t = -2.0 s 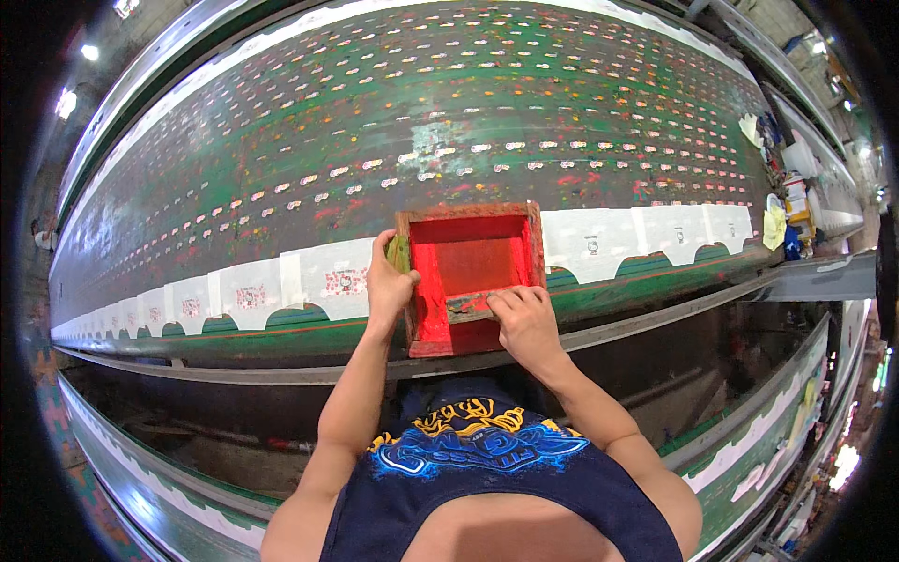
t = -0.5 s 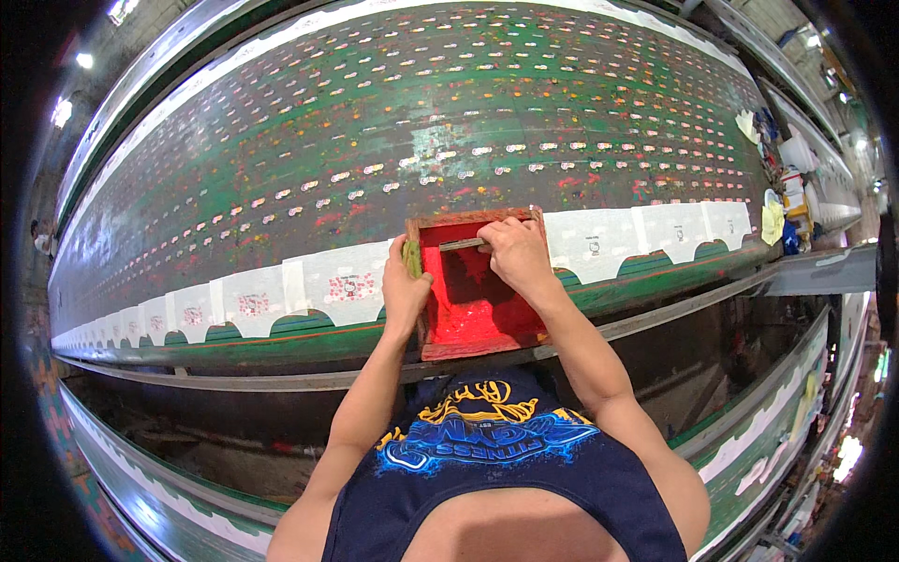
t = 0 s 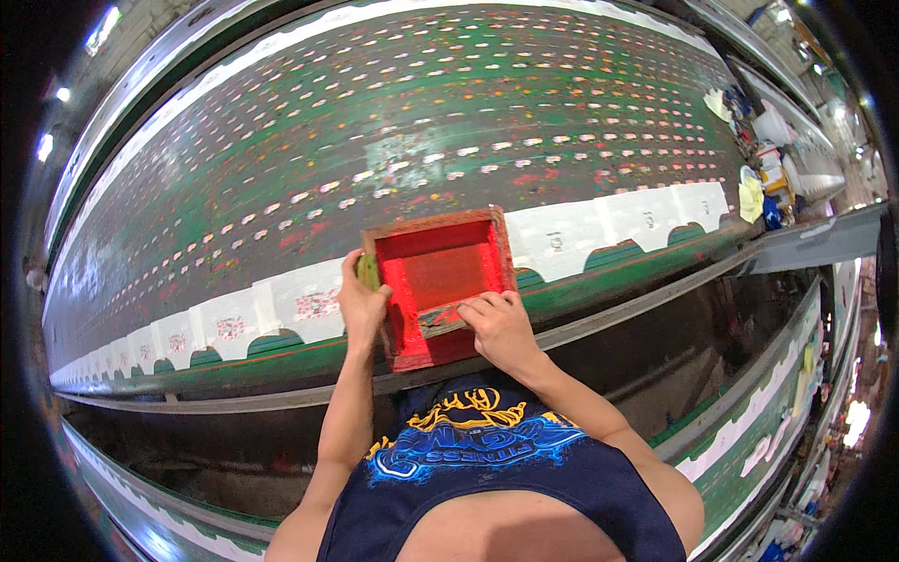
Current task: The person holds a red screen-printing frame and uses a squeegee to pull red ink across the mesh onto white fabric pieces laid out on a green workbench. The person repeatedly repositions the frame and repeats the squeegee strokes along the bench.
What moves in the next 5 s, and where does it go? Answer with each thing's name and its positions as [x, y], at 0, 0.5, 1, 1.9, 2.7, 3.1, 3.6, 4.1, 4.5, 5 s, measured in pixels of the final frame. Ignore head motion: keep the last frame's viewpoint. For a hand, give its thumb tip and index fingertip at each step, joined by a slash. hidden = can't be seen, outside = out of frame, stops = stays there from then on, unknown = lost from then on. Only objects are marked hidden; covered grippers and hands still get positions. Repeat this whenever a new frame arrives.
red wooden screen-printing frame: [441, 288] [546, 262] [548, 257] [550, 262] [550, 262] [549, 263] [555, 259] [636, 237] stops
paint-stained squeegee: [454, 318] [566, 283] [573, 281] [572, 283] [556, 237] [556, 238] [569, 286] [656, 258] [662, 259] [645, 209]
left hand: [382, 286]/[359, 250] [494, 258]/[470, 222] [499, 258]/[472, 222] [500, 261]/[476, 225] [503, 257]/[479, 221] [501, 257]/[478, 222] [505, 254]/[482, 217] [601, 231]/[581, 198] stops
right hand: [476, 324]/[464, 311] [585, 292]/[575, 280] [590, 290]/[581, 277] [590, 291]/[582, 280] [570, 239]/[564, 233] [574, 235]/[565, 231] [587, 291]/[577, 279] [668, 264]/[661, 254] [670, 265]/[667, 258] [654, 210]/[650, 206]

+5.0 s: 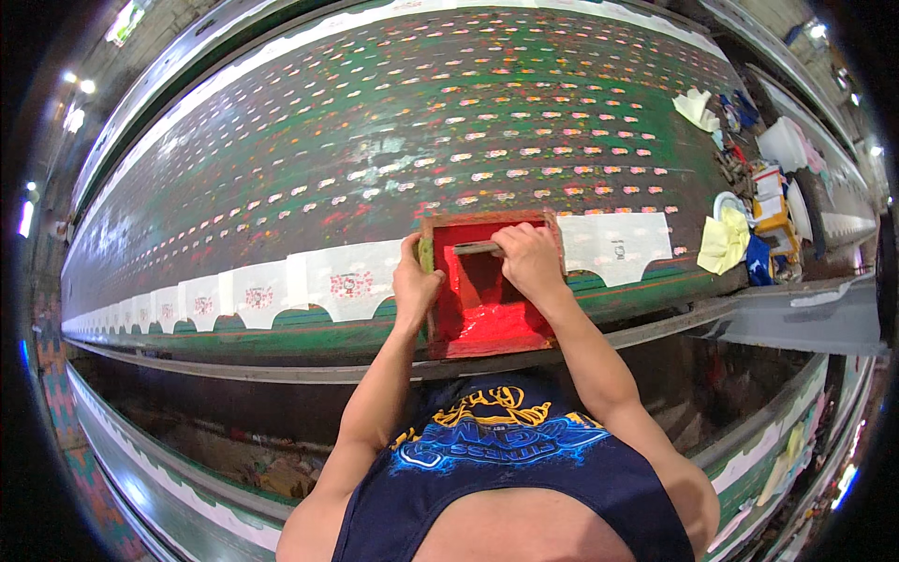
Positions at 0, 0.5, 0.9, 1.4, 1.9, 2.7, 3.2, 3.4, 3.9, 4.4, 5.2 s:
red wooden screen-printing frame: [493, 284] [495, 281] [495, 285] [568, 263] [611, 268] [612, 271] [611, 268] [610, 267] [611, 268] [548, 249] [599, 328]
paint-stained squeegee: [489, 250] [488, 253] [497, 317] [580, 295] [626, 294] [631, 285] [630, 293] [618, 240] [628, 309] [558, 301] [582, 384]
left hand: [437, 272]/[417, 235] [441, 272]/[421, 233] [442, 274]/[421, 234] [517, 257]/[493, 216] [566, 258]/[545, 220] [565, 261]/[544, 223] [566, 257]/[545, 219] [565, 256]/[545, 219] [565, 257]/[545, 218] [494, 246]/[466, 206] [550, 298]/[549, 248]
right hand: [506, 251]/[499, 246] [511, 253]/[501, 247] [516, 323]/[508, 311] [594, 305]/[588, 292] [641, 302]/[635, 291] [647, 293]/[640, 286] [645, 294]/[637, 285] [633, 246]/[626, 238] [635, 328]/[632, 311] [647, 324]/[657, 309] [632, 386]/[641, 375]

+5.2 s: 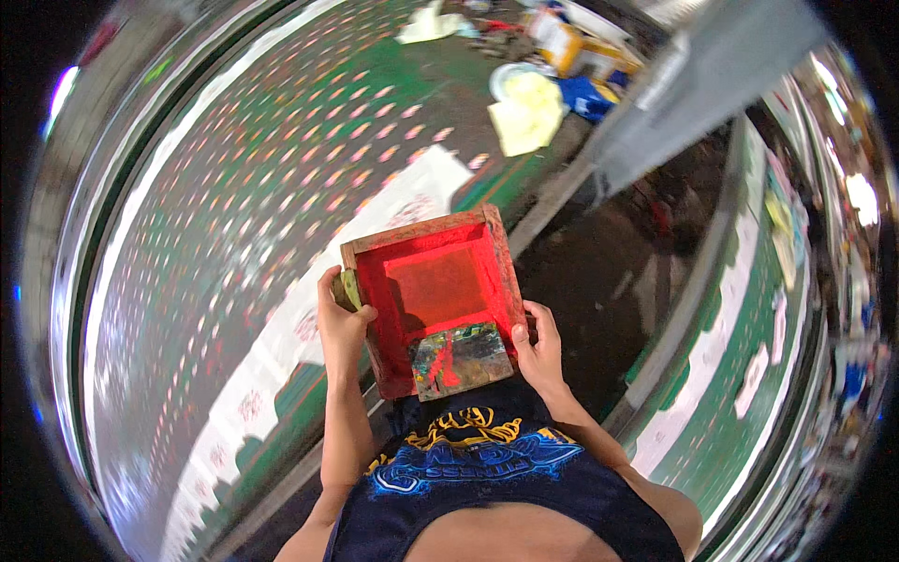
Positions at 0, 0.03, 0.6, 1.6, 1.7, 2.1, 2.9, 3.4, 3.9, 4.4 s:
red wooden screen-printing frame: [434, 301] [447, 295] [658, 277] [696, 190] [694, 185] [702, 153] [697, 104] [703, 101] [733, 114] [746, 137]
paint-stained squeegee: [459, 360] [471, 355] [647, 322] [698, 221] [697, 213] [707, 176] [699, 118] [703, 112] [729, 118] [738, 131]
left hand: [370, 311]/[340, 272] [383, 304]/[354, 262] [623, 242]/[628, 202] [675, 163]/[669, 138] [674, 157]/[666, 133] [680, 128]/[675, 107] [675, 82]/[670, 69] [685, 82]/[681, 71] [720, 95]/[723, 89] [743, 123]/[751, 125]
right hand: [513, 324]/[523, 303] [525, 322]/[535, 302] [687, 330]/[685, 327] [723, 229]/[719, 231] [721, 221]/[717, 223] [727, 185]/[723, 188] [717, 128]/[717, 133] [719, 124]/[721, 128] [742, 133]/[743, 141] [747, 151]/[747, 159]

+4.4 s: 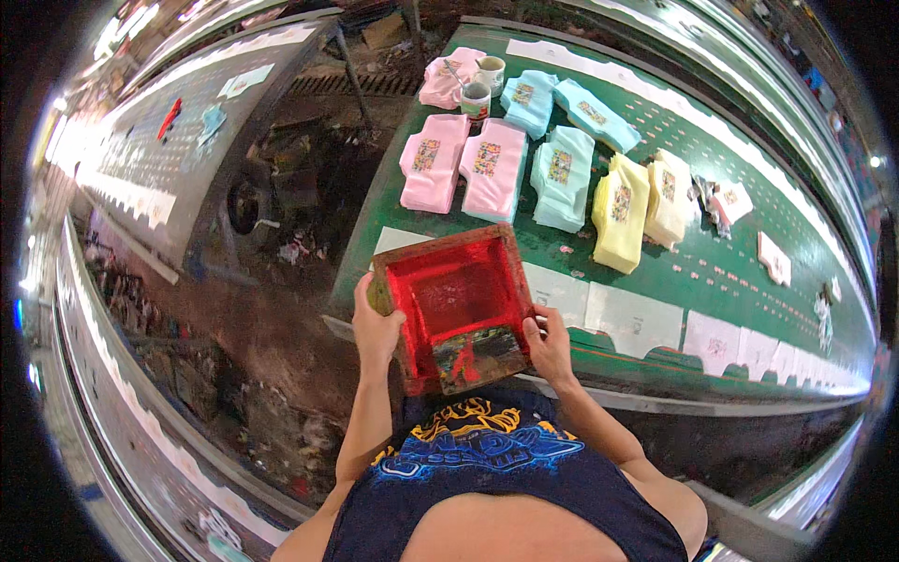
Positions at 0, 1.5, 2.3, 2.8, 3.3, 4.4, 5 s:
red wooden screen-printing frame: [454, 308] [441, 290] [442, 296] [445, 291] [446, 292] [523, 307] [533, 316]
paint-stained squeegee: [478, 357] [434, 332] [427, 330] [425, 328] [447, 265] [517, 331] [533, 340]
left hand: [396, 312]/[369, 273] [401, 265]/[397, 228] [400, 272]/[399, 233] [406, 268]/[404, 229] [406, 267]/[403, 228] [480, 280]/[476, 241] [493, 292]/[488, 254]
right hand: [522, 320]/[530, 307] [486, 326]/[497, 324] [424, 351]/[428, 329] [436, 340]/[435, 330] [460, 275]/[458, 268] [527, 346]/[526, 332] [538, 352]/[541, 339]

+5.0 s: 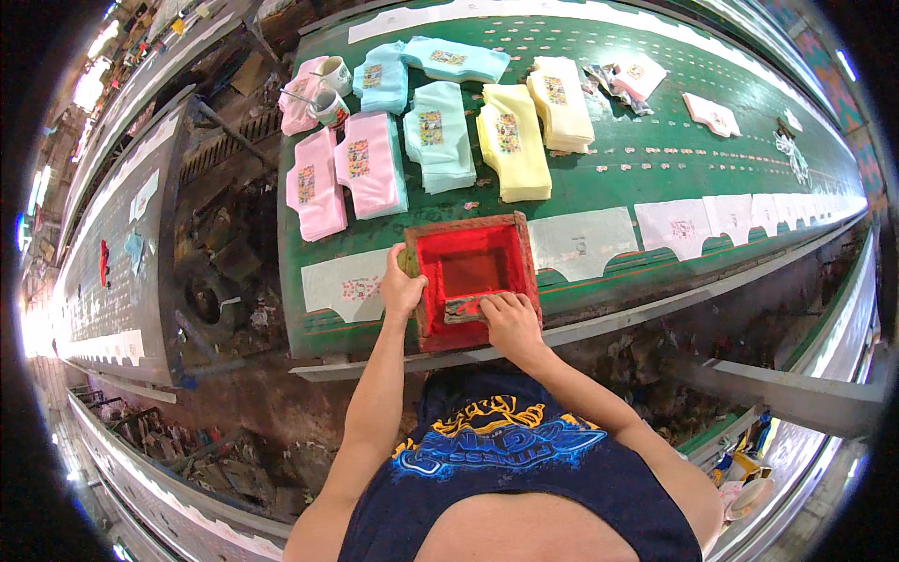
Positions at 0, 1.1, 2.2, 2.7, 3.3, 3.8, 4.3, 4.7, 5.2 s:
red wooden screen-printing frame: [472, 282] [476, 283] [573, 262] [573, 262] [575, 263] [578, 264] [580, 260] [650, 240] [680, 240]
paint-stained squeegee: [476, 308] [474, 265] [585, 283] [587, 284] [575, 234] [580, 229] [595, 280] [672, 260] [699, 259]
left hand: [423, 278]/[402, 245] [428, 277]/[406, 245] [528, 258]/[508, 224] [527, 256]/[507, 224] [532, 258]/[512, 224] [536, 260]/[515, 226] [538, 258]/[518, 223] [618, 241]/[600, 208] [655, 237]/[643, 204]
right hand: [487, 317]/[484, 304] [490, 271]/[486, 266] [597, 290]/[591, 279] [598, 292]/[592, 281] [588, 239]/[583, 235] [593, 235]/[588, 228] [608, 284]/[603, 275] [681, 268]/[677, 258] [704, 270]/[704, 257]

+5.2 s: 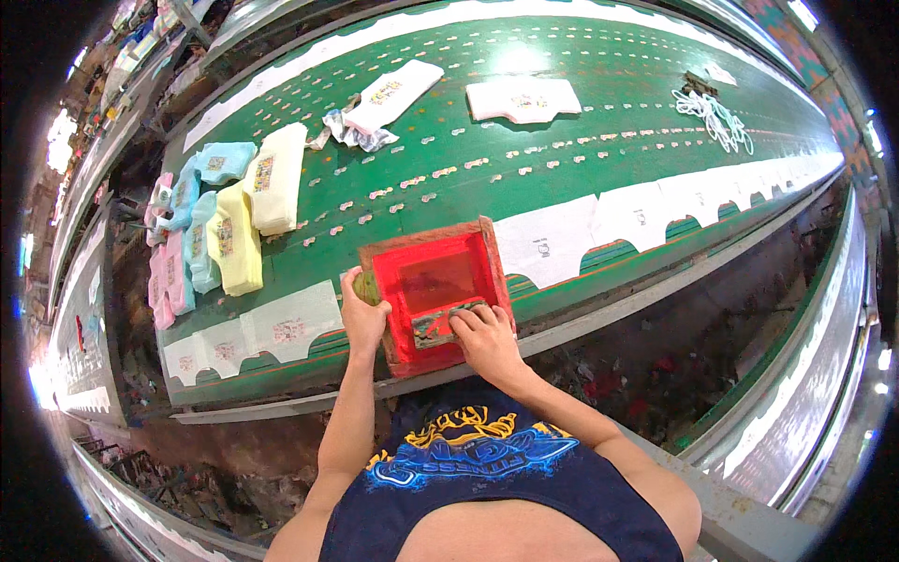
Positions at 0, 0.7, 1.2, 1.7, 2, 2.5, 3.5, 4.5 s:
red wooden screen-printing frame: [437, 296] [469, 280] [539, 266] [542, 268] [540, 268] [539, 267] [545, 266] [632, 236]
paint-stained squeegee: [448, 325] [479, 305] [554, 284] [558, 285] [557, 286] [547, 255] [560, 285] [652, 246]
left hand: [384, 303]/[358, 268] [415, 285]/[388, 250] [490, 269]/[464, 238] [491, 270]/[465, 240] [490, 269]/[464, 239] [492, 268]/[467, 236] [496, 266]/[470, 236] [596, 235]/[574, 208]
right hand: [462, 336]/[456, 320] [494, 312]/[488, 301] [567, 290]/[561, 280] [572, 292]/[564, 281] [569, 293]/[563, 283] [562, 258]/[557, 254] [570, 290]/[563, 280] [662, 252]/[656, 243]

